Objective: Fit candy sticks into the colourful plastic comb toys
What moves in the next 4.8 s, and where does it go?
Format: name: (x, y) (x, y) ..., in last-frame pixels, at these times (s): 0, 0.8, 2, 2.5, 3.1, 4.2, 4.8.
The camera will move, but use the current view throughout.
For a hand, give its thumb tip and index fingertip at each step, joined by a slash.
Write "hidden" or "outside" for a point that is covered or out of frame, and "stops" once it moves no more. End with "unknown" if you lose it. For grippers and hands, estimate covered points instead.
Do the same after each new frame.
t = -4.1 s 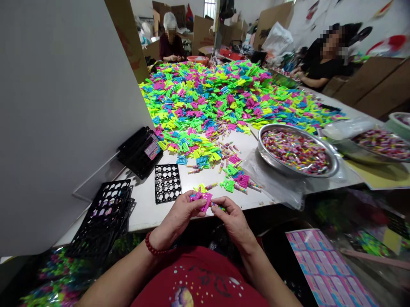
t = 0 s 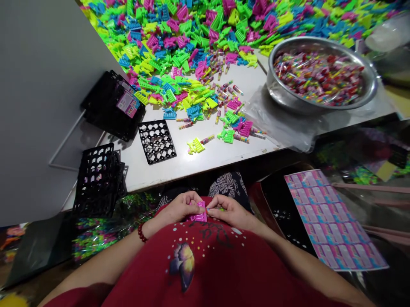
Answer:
pink plastic comb toy: (199, 212) (200, 211) (201, 204) (200, 208) (200, 209) (199, 205) (196, 187)
wrapped candy stick: (219, 210) (218, 207) (212, 198) (207, 195) (207, 197) (208, 194) (208, 187)
left hand: (205, 210)/(200, 207) (206, 208)/(200, 205) (207, 199)/(202, 198) (208, 198)/(202, 199) (207, 199)/(201, 200) (205, 194)/(198, 196) (187, 173)/(196, 178)
right hand: (208, 211)/(210, 211) (210, 209)/(210, 211) (210, 198)/(211, 200) (209, 192)/(209, 197) (208, 196)/(208, 199) (209, 193)/(207, 194) (204, 190)/(204, 191)

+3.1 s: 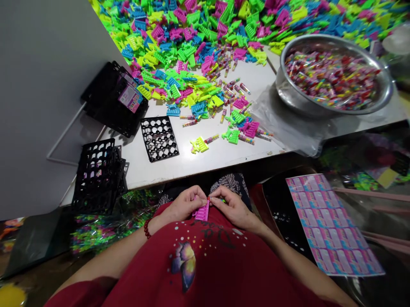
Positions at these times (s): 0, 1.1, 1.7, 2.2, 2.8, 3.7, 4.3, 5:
pink plastic comb toy: (202, 211) (202, 207) (199, 189) (199, 191) (202, 201) (204, 205) (203, 210) (200, 210)
wrapped candy stick: (210, 199) (210, 196) (211, 188) (217, 192) (213, 191) hidden hidden hidden
left hand: (210, 201)/(203, 202) (208, 197)/(201, 197) (191, 174)/(199, 178) (188, 171)/(202, 179) (209, 195)/(208, 195) (211, 199)/(207, 201) (211, 203)/(206, 203) (209, 202)/(203, 199)
right hand: (211, 198)/(210, 201) (212, 195)/(210, 196) (207, 192)/(207, 193) (209, 194)/(209, 194) (216, 191)/(210, 189) (214, 197)/(207, 198) (215, 202)/(207, 204) (211, 206)/(207, 205)

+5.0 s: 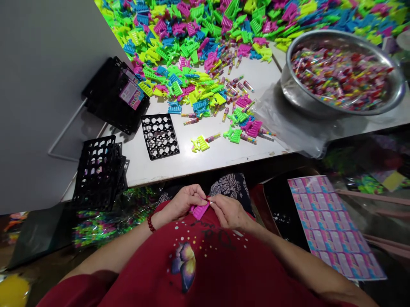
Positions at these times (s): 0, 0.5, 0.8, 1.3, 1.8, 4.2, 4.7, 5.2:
pink plastic comb toy: (200, 210) (201, 204) (202, 206) (203, 205) (203, 207) hidden hidden (199, 125)
black perforated plastic tray: (160, 136) (160, 136) (160, 136) (160, 136) (160, 136) (172, 151) (165, 156) (176, 156)
left hand: (209, 202)/(203, 198) (208, 196)/(200, 196) (207, 198)/(200, 197) (207, 198)/(201, 196) (205, 199)/(200, 197) (172, 175)/(176, 161) (165, 173)/(162, 159) (181, 165)/(175, 149)
right hand: (211, 205)/(206, 205) (199, 216)/(210, 203) stops

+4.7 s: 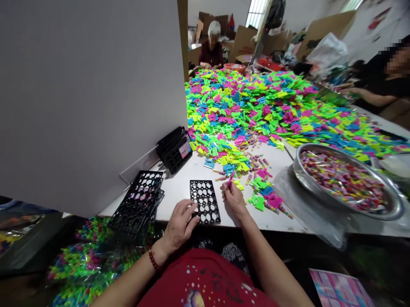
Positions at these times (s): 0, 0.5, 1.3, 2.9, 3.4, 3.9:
pink plastic comb toy: hidden (230, 183) (193, 174) hidden hidden (202, 180)
yellow comb toy with candy stick: (238, 184) (238, 184) (238, 184) (240, 186) (237, 192) (218, 181)
black perforated plastic tray: (205, 201) (206, 202) (205, 204) hidden hidden (213, 210)
left hand: (196, 216)/(199, 202) (206, 211)/(205, 195) (206, 211)/(208, 197) unknown

